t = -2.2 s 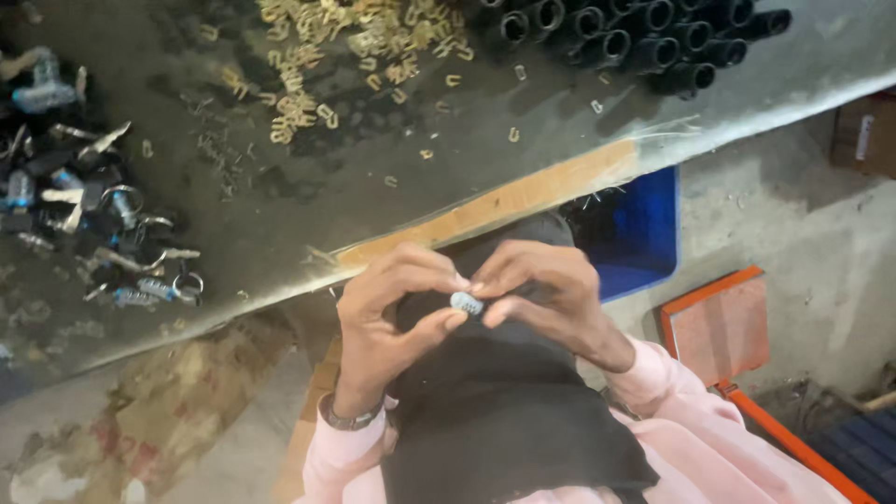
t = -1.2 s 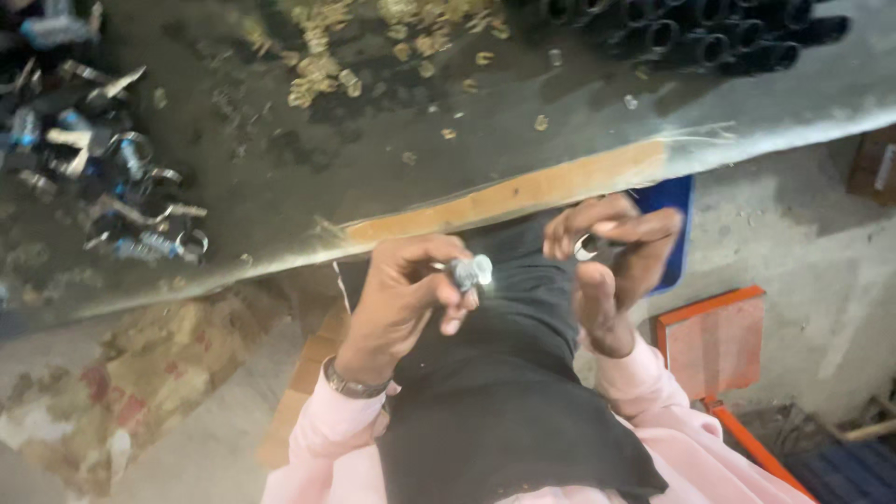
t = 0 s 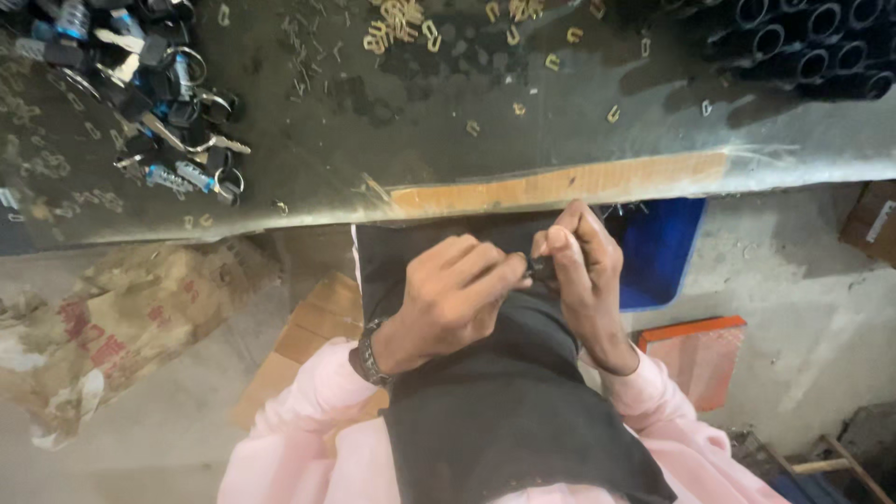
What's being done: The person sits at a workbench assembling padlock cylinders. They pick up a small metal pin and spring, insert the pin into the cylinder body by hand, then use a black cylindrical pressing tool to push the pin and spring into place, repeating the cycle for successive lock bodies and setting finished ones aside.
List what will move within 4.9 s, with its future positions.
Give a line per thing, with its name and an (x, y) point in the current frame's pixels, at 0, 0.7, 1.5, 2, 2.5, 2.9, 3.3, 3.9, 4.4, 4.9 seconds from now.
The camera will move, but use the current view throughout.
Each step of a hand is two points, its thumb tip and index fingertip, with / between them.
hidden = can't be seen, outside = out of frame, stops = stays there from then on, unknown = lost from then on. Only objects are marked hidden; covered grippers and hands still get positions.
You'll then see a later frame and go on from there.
lock cylinder with keys: (529, 267) (577, 284) hidden hidden hidden hidden hidden hidden hidden hidden
black tubular lock housing: (546, 266) (610, 281) hidden hidden hidden hidden hidden hidden hidden hidden
lock cylinder with keys: (210, 106) (210, 106) (207, 104) (206, 103) (222, 101) (507, 220) (582, 264) (540, 233) (520, 236) (519, 232)
left hand: (518, 280)/(519, 265) (461, 240)/(440, 203) (238, 121)/(219, 100) (238, 133)/(203, 106) (227, 119)/(215, 117) (473, 290)/(462, 238) (463, 226)/(453, 192) (492, 243)/(489, 217) (486, 226)/(483, 213) (506, 231)/(503, 221)
right hand: (558, 227)/(557, 248) (627, 247)/(619, 245) (449, 299)/(438, 273) (428, 286)/(419, 273) (419, 295)/(407, 281) (490, 239)/(452, 231) (570, 263)/(557, 272) (540, 259)/(534, 230) (533, 258)/(527, 237) (518, 252)/(526, 236)

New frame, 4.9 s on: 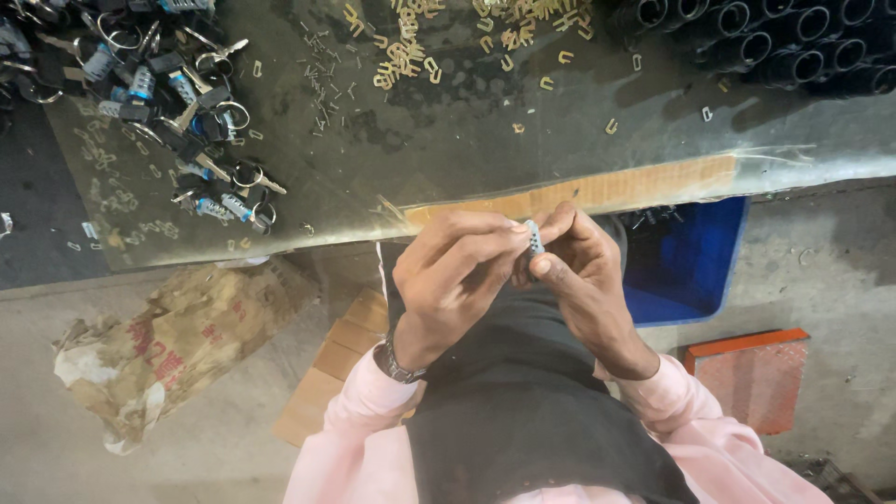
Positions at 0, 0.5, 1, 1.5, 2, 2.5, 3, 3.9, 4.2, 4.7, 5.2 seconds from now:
lock cylinder with keys: (533, 239) (532, 278) (487, 256) (496, 248) (496, 251) (481, 239) (470, 243) (509, 258) (551, 261) (555, 276) (554, 273)
black tubular lock housing: (749, 49) (749, 49) (749, 49) (628, 238) (597, 254) (558, 194) (534, 165) stops
black tubular lock housing: (728, 21) (728, 21) (728, 21) (728, 21) (728, 21) (728, 21) (728, 21) (649, 264) (589, 263) (583, 277) (574, 273)
left hand: (521, 239)/(516, 230) (528, 286)/(524, 255) (500, 271)/(498, 238) (475, 257)/(497, 255) (481, 259)/(493, 253) (466, 249)/(477, 243) (455, 253)/(466, 245) (490, 259)/(500, 250) (522, 265)/(518, 251) (525, 290)/(528, 283) (535, 297)/(538, 284)
right hand: (536, 259)/(544, 243) (555, 275)/(583, 245) (687, 88)/(760, 53) (581, 243)/(652, 219) (552, 256)/(612, 228) (527, 216)/(569, 175) (687, 88)/(749, 63) (677, 294)/(648, 237) (618, 259)/(606, 240) (577, 250)/(594, 271) (560, 243)/(568, 272)

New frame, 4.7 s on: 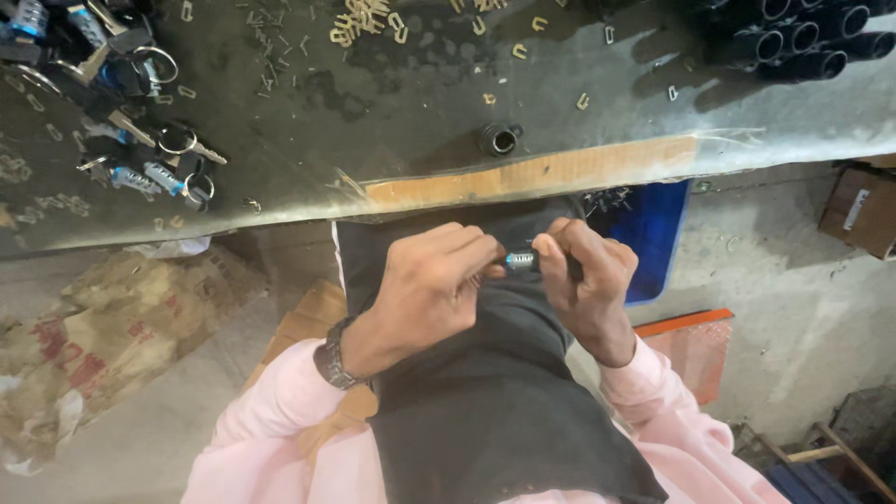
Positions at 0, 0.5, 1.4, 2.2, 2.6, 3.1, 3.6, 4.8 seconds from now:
black tubular lock housing: (500, 140) (500, 140) (519, 167) (522, 134) (594, 151) (564, 175) (561, 214) (498, 225)
small metal ring: hidden hidden hidden hidden (498, 122) (438, 152) hidden hidden
left hand: (488, 274)/(492, 267) (498, 282)/(501, 269) (497, 167)/(483, 133) (438, 150)/(429, 131) (506, 149)/(490, 93) (440, 168)/(428, 162) (478, 206)/(487, 178) (500, 240)/(492, 208)
right hand: (540, 234)/(556, 254) (521, 228)/(528, 257) (516, 211)/(561, 159) (519, 166)/(523, 110) (568, 166)/(613, 130) (533, 196)/(569, 148) (524, 228)/(563, 185) (492, 230)/(512, 200)

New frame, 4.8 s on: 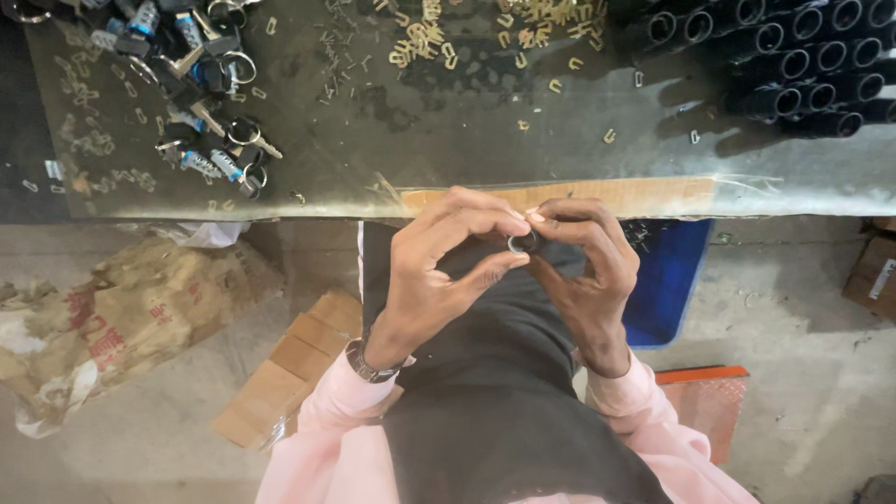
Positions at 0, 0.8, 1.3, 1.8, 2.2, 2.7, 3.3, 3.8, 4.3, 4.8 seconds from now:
black tubular lock housing: (524, 242) (516, 234) (528, 165) (518, 165) stops
lock cylinder with keys: (244, 133) (244, 133) (244, 133) (265, 136) (539, 233) (522, 277) (487, 257) (496, 264) (498, 257) (496, 255)
left hand: (523, 257)/(519, 226) (523, 256)/(511, 201) (247, 160)/(214, 141) (270, 128)/(262, 125) (453, 240)/(453, 219) (371, 129)/(397, 98) (430, 239)/(432, 220) (457, 251)/(461, 232) (468, 253)/(465, 228) (477, 255)/(472, 244)
right hand: (515, 249)/(538, 222) (511, 239)/(534, 217) (490, 184)/(537, 160) (493, 249)/(530, 214) (514, 230)/(489, 235) (515, 283)/(506, 286) (486, 273)/(486, 253) (512, 266)/(484, 254) (506, 275)/(499, 264) (498, 271)/(499, 260)

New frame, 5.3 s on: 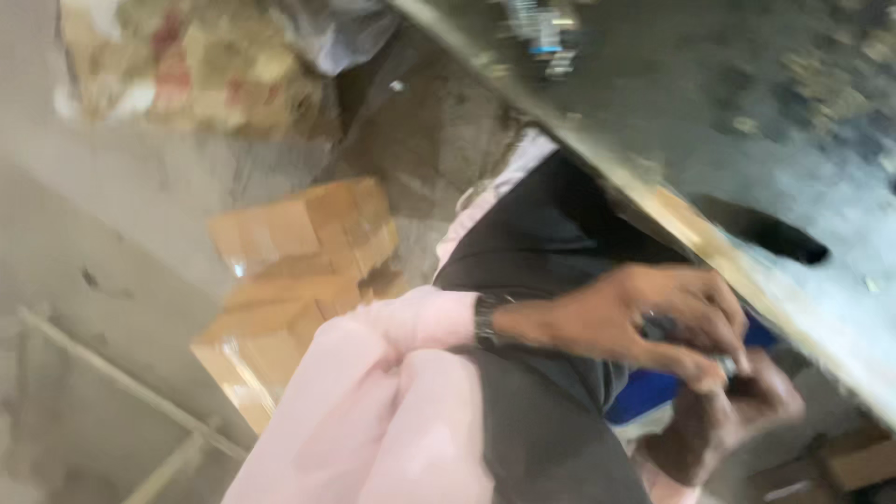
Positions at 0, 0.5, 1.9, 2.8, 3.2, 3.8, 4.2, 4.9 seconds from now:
black tubular lock housing: (777, 235) (777, 235) (731, 375) (663, 351) (726, 410) hidden hidden hidden
lock cylinder with keys: (720, 364) (690, 383) (687, 322) (652, 344) (706, 392) hidden hidden hidden
lock cylinder with keys: outside outside outside hidden hidden hidden outside (727, 287)
left hand: (711, 386)/(728, 376) (693, 421)/(704, 396) (665, 314)/(663, 307) (627, 356)/(657, 352) (633, 330)/(648, 314) (630, 198)/(643, 195) (623, 16)/outside (687, 345)/(731, 288)
right hand: (735, 361)/(730, 359) (810, 328)/outside (769, 387)/(738, 357) (680, 329)/(671, 349) (766, 389)/(733, 388) (791, 386)/(790, 370) (682, 374)/(685, 342) (734, 295)/(667, 268)

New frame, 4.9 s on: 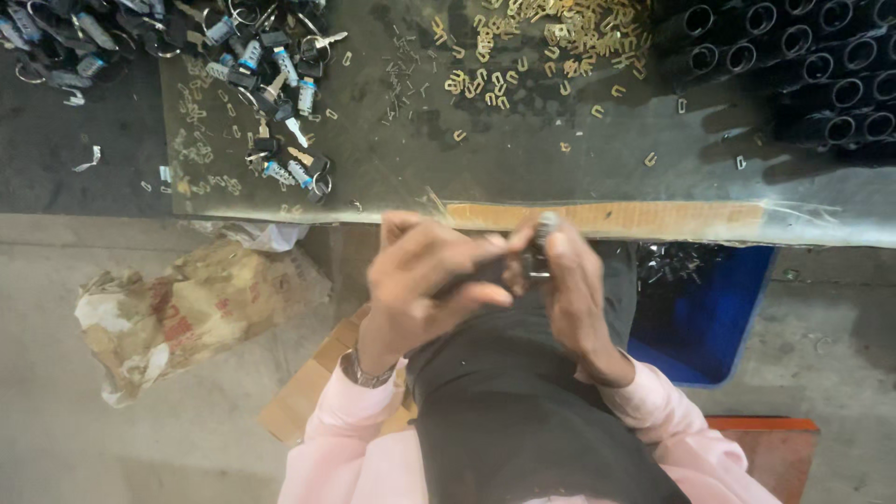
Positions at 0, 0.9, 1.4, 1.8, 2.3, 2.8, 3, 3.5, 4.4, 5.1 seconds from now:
lock cylinder with keys: (545, 231) (557, 252) (568, 248) (558, 253) (558, 274) (504, 268) (507, 253) (514, 276) (566, 284) (657, 302)
black tubular lock housing: outside outside outside outside outside outside outside (748, 273) (595, 288) (680, 308)
left hand: (513, 300)/(498, 243) (487, 259)/(480, 241) (510, 253)/(511, 239) (542, 251)/(542, 238) (551, 275)/(556, 253) (514, 275)/(507, 248) (505, 266)/(518, 242) (497, 276)/(516, 281) (533, 285)/(540, 273) (543, 306)/(544, 251)
right hand: (557, 233)/(512, 243) (549, 267)/(553, 248) (574, 265)/(558, 240) (563, 269)/(562, 258) (551, 290)/(560, 275) (885, 164)/outside (858, 150)/outside (734, 291)/(740, 253) (622, 269)/(610, 279) (675, 296)/(681, 290)

